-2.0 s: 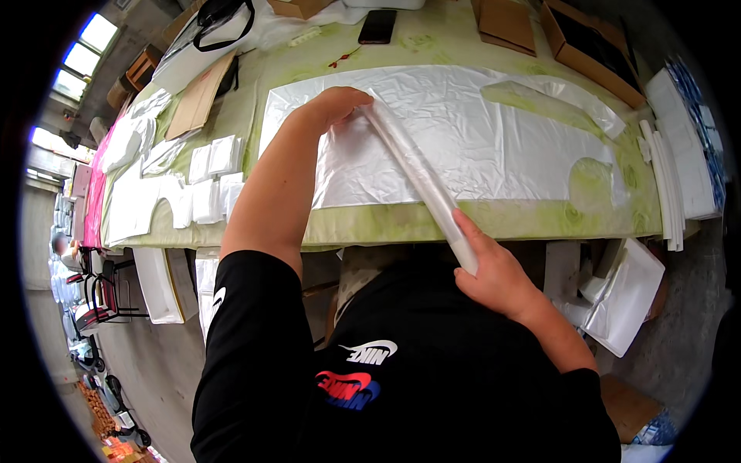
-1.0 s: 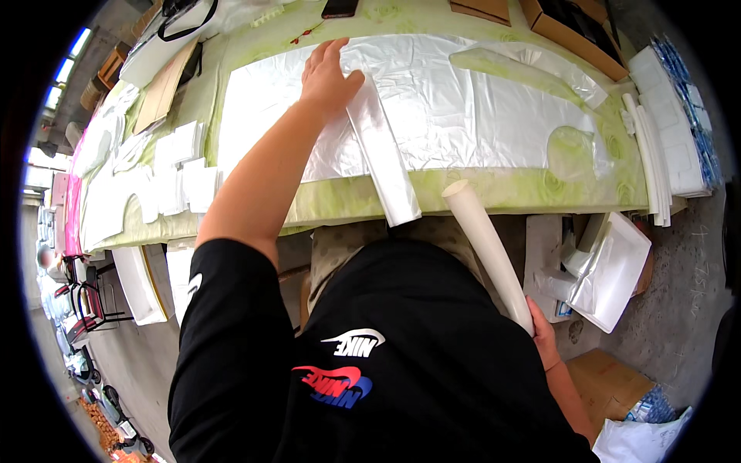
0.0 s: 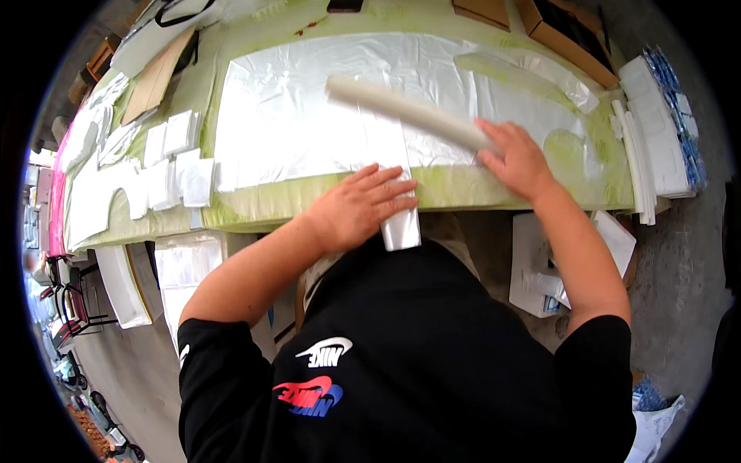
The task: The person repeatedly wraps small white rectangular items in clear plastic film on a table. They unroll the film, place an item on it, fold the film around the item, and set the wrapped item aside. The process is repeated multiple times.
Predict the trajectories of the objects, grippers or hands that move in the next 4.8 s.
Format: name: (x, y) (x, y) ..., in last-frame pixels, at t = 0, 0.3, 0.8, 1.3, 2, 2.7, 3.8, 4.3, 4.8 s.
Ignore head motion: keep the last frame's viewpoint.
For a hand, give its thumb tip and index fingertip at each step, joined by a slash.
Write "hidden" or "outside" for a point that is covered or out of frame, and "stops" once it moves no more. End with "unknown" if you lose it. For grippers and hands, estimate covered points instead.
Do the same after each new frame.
cream plastic tube: (417, 113) (425, 88) (439, 101) stops
thin white plastic apron: (390, 168) (391, 168) (387, 146) (380, 136) (402, 189) (403, 182) (389, 148) (393, 148) (391, 141)
left hand: (377, 218)/(413, 199) (373, 209)/(399, 178) (379, 187)/(364, 136) (396, 182)/(391, 131) (370, 199)/(395, 184) (375, 194)/(384, 181) (373, 168)/(366, 166) (402, 182)/(396, 137) (386, 228)/(383, 194)
right hand: (486, 153)/(481, 121) (463, 173)/(456, 137) (405, 166)/(408, 165) (401, 151)/(406, 145) (428, 208)/(415, 184) (422, 189)/(421, 178) (409, 149)/(420, 159) (409, 148)/(418, 153) (402, 155)/(402, 120)

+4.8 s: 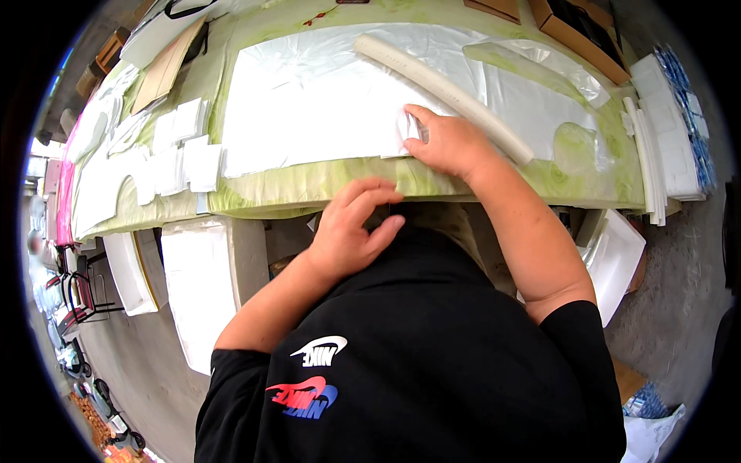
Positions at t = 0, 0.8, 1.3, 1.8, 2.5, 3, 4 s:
cream plastic tube: (449, 91) (449, 91) (449, 91) (449, 91) (473, 107) (474, 112) (479, 115)
thin white plastic apron: (399, 131) (346, 226) (144, 189) (154, 176) hidden hidden hidden
thin white plastic apron: (411, 93) (411, 93) (411, 93) (411, 93) (411, 93) (411, 93) (404, 122)
left hand: (393, 218)/(391, 183) (329, 208)/(334, 202) (133, 176)/(133, 173) (151, 162)/(141, 158) (349, 130)/(357, 98) (520, 153)/(526, 138) (521, 130)/(513, 124)
right hand: (411, 145)/(411, 110) (360, 205)/(347, 179) (369, 194)/(355, 178) (365, 195)/(352, 181) (486, 187)/(503, 149) (488, 194)/(501, 167) (523, 162)/(529, 145)

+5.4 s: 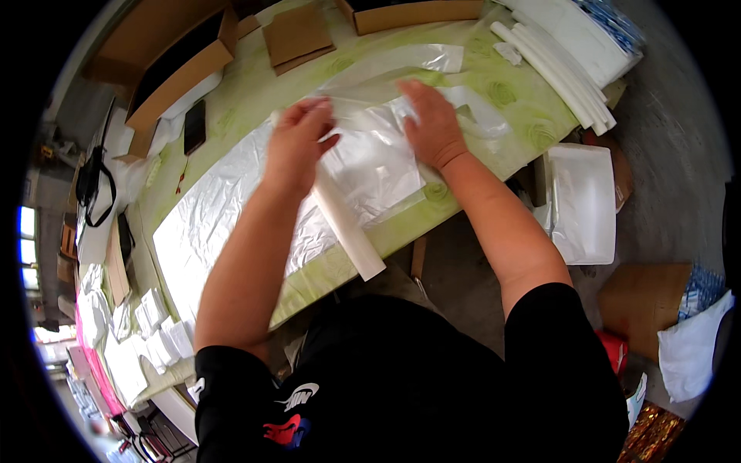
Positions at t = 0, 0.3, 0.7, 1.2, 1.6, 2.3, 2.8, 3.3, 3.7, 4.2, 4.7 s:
cream plastic tube: (328, 199) (328, 199) (328, 199) (308, 198) (296, 216) (260, 234) (263, 238) (254, 240) (236, 255) (222, 265) (183, 288)
thin white plastic apron: (324, 179) (300, 203) (306, 197) (293, 196) (283, 199) (311, 187) (311, 185) (261, 217) (245, 221) (229, 228) (199, 254)
left hand: (321, 107)/(320, 103) (204, 208)/(199, 198) (237, 206)/(223, 185) (314, 216)/(299, 176) (306, 198)/(305, 176) (276, 243)/(272, 219) (273, 241)/(270, 219) (250, 243)/(232, 233) (221, 232)/(241, 219) (226, 263)/(226, 247) (199, 276)/(168, 263)
right hand: (410, 117)/(400, 87) (420, 110)/(417, 85) (424, 106)/(421, 88) (341, 257)/(322, 239) (343, 240)/(328, 223) (347, 84)/(370, 77) (377, 124)/(372, 93) (261, 257)/(239, 237) (252, 267)/(236, 266) (243, 310)/(234, 312) (282, 326)/(273, 327)

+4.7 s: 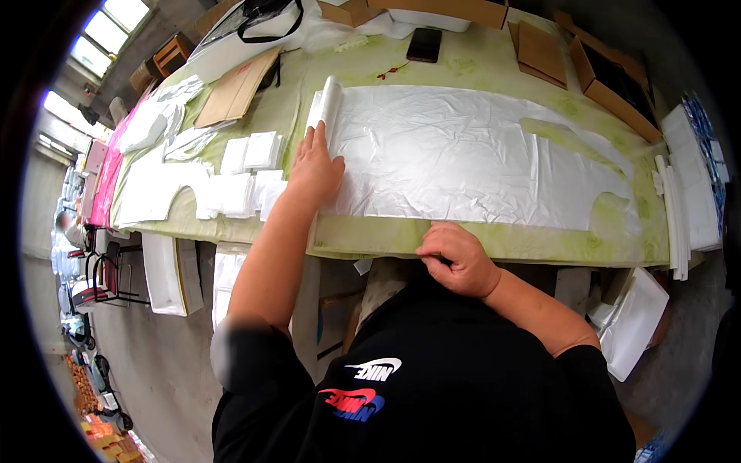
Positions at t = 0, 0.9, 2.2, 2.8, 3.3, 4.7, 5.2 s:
cream plastic tube: (320, 156) (437, 176) (472, 206) (521, 277) (545, 293) (530, 157) (530, 157)
thin white plastic apron: (322, 145) (434, 161) (471, 194) (472, 190) (469, 199) (472, 200) (470, 179)
left hand: (343, 159)/(317, 124) (433, 137)/(435, 141) (441, 114)/(435, 116) (441, 119)/(431, 116) (474, 147)/(470, 110) (463, 243)/(461, 182) (468, 223)/(468, 173)
right hand: (426, 259)/(424, 254) (440, 257)/(455, 204) (491, 287)/(497, 233) (541, 370)/(545, 326) (554, 372)/(562, 335) (486, 234)/(485, 226) (480, 193)/(484, 198)

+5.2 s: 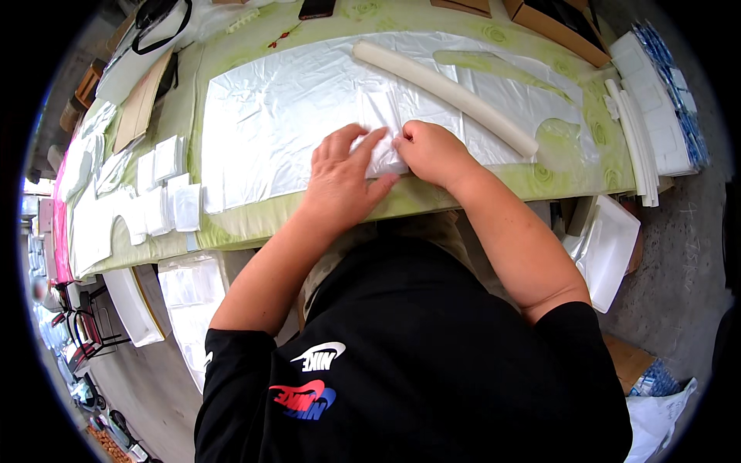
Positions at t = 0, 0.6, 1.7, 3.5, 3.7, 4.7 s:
thin white plastic apron: (381, 130) (391, 188) (383, 162) (305, 224) (183, 204) hidden
left hand: (388, 178)/(375, 124) (380, 222)/(390, 174) (363, 177)/(358, 143) (273, 212)/(280, 211) (162, 195)/(163, 190) (217, 167)/(211, 146)
right hand: (397, 142)/(405, 146) (413, 222)/(414, 196) (405, 169)/(413, 169) (357, 213)/(344, 189) (364, 208)/(352, 192) (495, 149)/(492, 117)

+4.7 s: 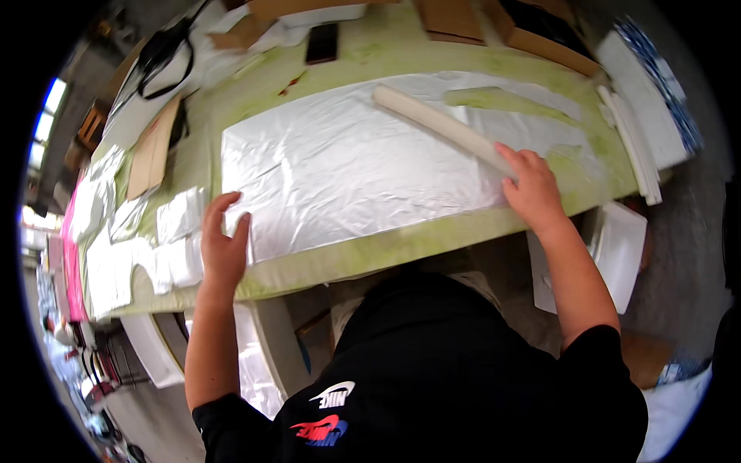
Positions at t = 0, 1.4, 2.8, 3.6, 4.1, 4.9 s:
cream plastic tube: (449, 127) (431, 163) (431, 163) (440, 159) (402, 170) (399, 177)
thin white plastic apron: (405, 156) (395, 170) (389, 166) (388, 157) (385, 161) (407, 156)
left hand: (243, 216)/(236, 196) (513, 171)/(504, 167) (307, 145)/(294, 130) (431, 177)/(435, 134) (415, 182)/(412, 153) (407, 194)/(396, 162)
right hand: (509, 180)/(503, 150) (529, 233)/(532, 222) (556, 136)/(568, 119) (459, 232)/(450, 210) (434, 183)/(423, 157) (493, 105)/(496, 78)

